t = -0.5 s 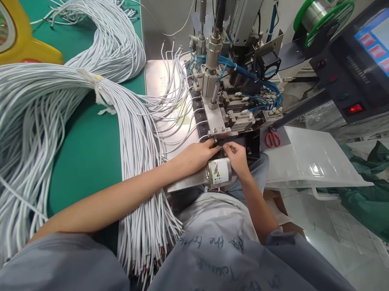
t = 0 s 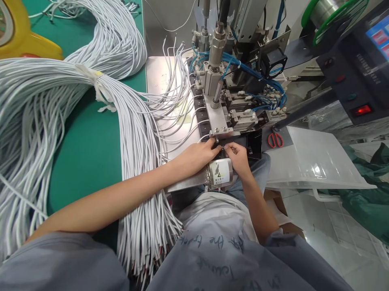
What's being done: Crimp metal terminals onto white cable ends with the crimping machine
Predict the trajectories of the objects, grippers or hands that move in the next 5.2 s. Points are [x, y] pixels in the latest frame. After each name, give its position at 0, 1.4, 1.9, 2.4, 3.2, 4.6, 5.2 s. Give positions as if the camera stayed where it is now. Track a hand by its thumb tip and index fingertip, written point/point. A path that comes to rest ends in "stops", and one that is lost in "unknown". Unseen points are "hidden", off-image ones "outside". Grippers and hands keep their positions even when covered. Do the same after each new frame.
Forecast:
white cable: [221, 148] [199, 142] stops
white cable: hidden [160, 173] [173, 170] [173, 176] [235, 166] [230, 159] [227, 150]
left hand: [210, 153]/[219, 147] [225, 180]/[222, 180] [215, 181]/[214, 177] [238, 196]/[234, 191] [236, 167]/[229, 173] [224, 160]/[227, 163] [221, 157]/[221, 159]
right hand: [224, 145]/[225, 150] [159, 175]/[160, 161] [177, 180]/[173, 173] [195, 194]/[193, 190] [242, 162]/[235, 162] [235, 157]/[230, 163] [234, 150]/[227, 153]

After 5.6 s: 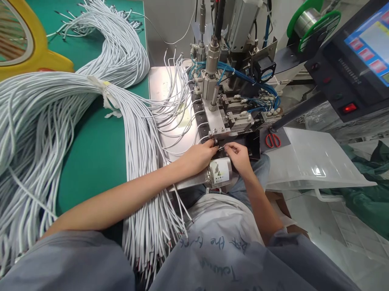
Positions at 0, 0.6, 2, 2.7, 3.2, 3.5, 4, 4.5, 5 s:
white cable: [220, 147] [220, 148] [204, 140] [201, 142] stops
white cable: hidden hidden hidden [227, 180] [236, 170] [235, 172] [230, 163] [234, 167] [227, 159]
left hand: [211, 153]/[215, 151] [208, 154]/[217, 150] [196, 149]/[203, 139] [240, 188]/[240, 182] [232, 165]/[237, 169] [237, 176]/[236, 177] [225, 165]/[231, 170] [218, 173]/[228, 169] [221, 166]/[223, 165]
right hand: [225, 147]/[223, 149] [224, 145]/[223, 148] [206, 185]/[207, 194] [220, 189]/[218, 194] [248, 171]/[237, 169] [239, 172]/[235, 171] [234, 164]/[231, 168] [233, 167]/[234, 169] [230, 157]/[227, 159]

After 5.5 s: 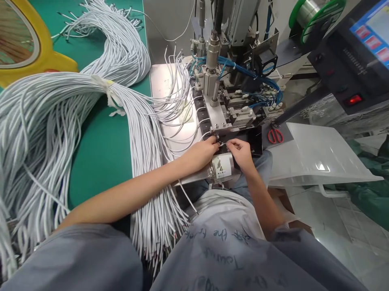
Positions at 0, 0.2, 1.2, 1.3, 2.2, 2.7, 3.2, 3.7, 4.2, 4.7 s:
white cable: [222, 145] [223, 144] [224, 143] [225, 143] [224, 144] [224, 144] [223, 144] [221, 145] [203, 137] [203, 137]
white cable: hidden hidden hidden hidden hidden hidden hidden hidden [194, 191] [235, 159]
left hand: [214, 150]/[216, 150] [210, 150]/[220, 147] [210, 150]/[220, 146] [211, 150]/[220, 146] [213, 150]/[220, 146] [212, 150]/[220, 146] [212, 150]/[220, 145] [205, 150]/[205, 154] [226, 158]/[224, 158] [233, 161]/[234, 164]
right hand: [227, 143]/[226, 146] [225, 143]/[226, 145] [226, 140]/[226, 144] [228, 138]/[228, 142] [226, 142]/[225, 144] [225, 143]/[225, 145] [223, 140]/[226, 146] [232, 138]/[232, 144] [195, 197]/[193, 203] [240, 160]/[235, 159]

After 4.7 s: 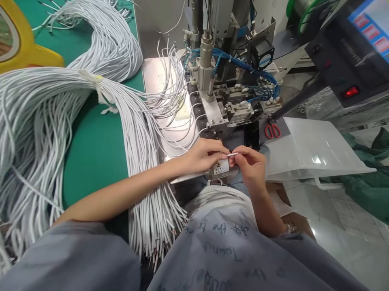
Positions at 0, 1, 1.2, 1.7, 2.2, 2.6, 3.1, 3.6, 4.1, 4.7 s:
white cable: [230, 155] [226, 149] [226, 148] [219, 141] [221, 142] [221, 142] [221, 142] [216, 143] [212, 135] [199, 133]
left hand: [228, 157]/[230, 160] [219, 152]/[222, 151] [219, 151]/[221, 153] [209, 145]/[212, 145] [207, 146]/[217, 141] [208, 147]/[217, 139] [208, 147]/[217, 141] [200, 147]/[200, 151] [198, 142]/[202, 143] [231, 164]/[229, 166]
right hand: [235, 155]/[231, 155] [229, 148]/[227, 157] [228, 147]/[230, 158] [224, 137]/[222, 140] [220, 137]/[221, 140] [222, 138]/[221, 142] [221, 137]/[222, 143] [221, 135]/[225, 143] [238, 142]/[234, 150] [213, 171]/[216, 177]

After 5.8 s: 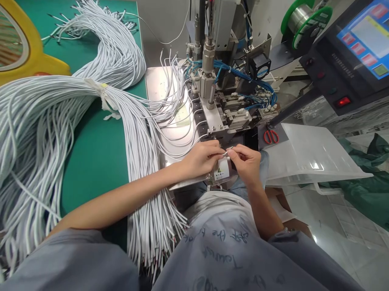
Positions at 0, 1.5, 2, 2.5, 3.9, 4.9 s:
white cable: [226, 153] [221, 145] [221, 146] [220, 146] [203, 150] [205, 139]
left hand: [222, 155]/[227, 159] [208, 150]/[217, 147] [212, 151]/[217, 147] [211, 150]/[217, 147] [188, 153]/[194, 150] [197, 146]/[201, 143]
right hand: [229, 150]/[225, 155] [222, 144]/[223, 148] [222, 145]/[223, 148] [220, 142]/[222, 146] [228, 149]/[228, 156] [173, 204]/[171, 208]

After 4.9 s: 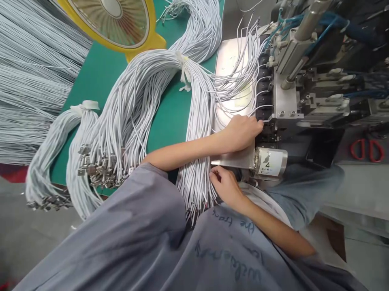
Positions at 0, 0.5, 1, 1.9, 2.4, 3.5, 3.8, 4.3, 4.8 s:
white cable: [261, 122] [252, 123] [252, 123] [252, 123] [252, 123] [252, 123] [252, 123] hidden hidden
white cable: hidden [212, 143] [222, 149] [298, 150] [290, 148] [275, 134] [277, 134] [271, 134] [269, 121]
left hand: [250, 127]/[254, 126] [281, 196]/[273, 201] [299, 198]/[292, 188] [299, 155]/[293, 160] [290, 150]/[278, 155] [262, 134]/[261, 138] [261, 136]/[272, 135] [253, 135]/[249, 140] [272, 125]/[255, 131]
right hand: [211, 174]/[208, 176] [206, 146]/[204, 142] [242, 152]/[237, 154] [303, 153]/[293, 150] [297, 148]/[285, 152] [281, 133]/[281, 140] [280, 131]/[281, 141] [284, 128]/[282, 139] [215, 174]/[212, 178]

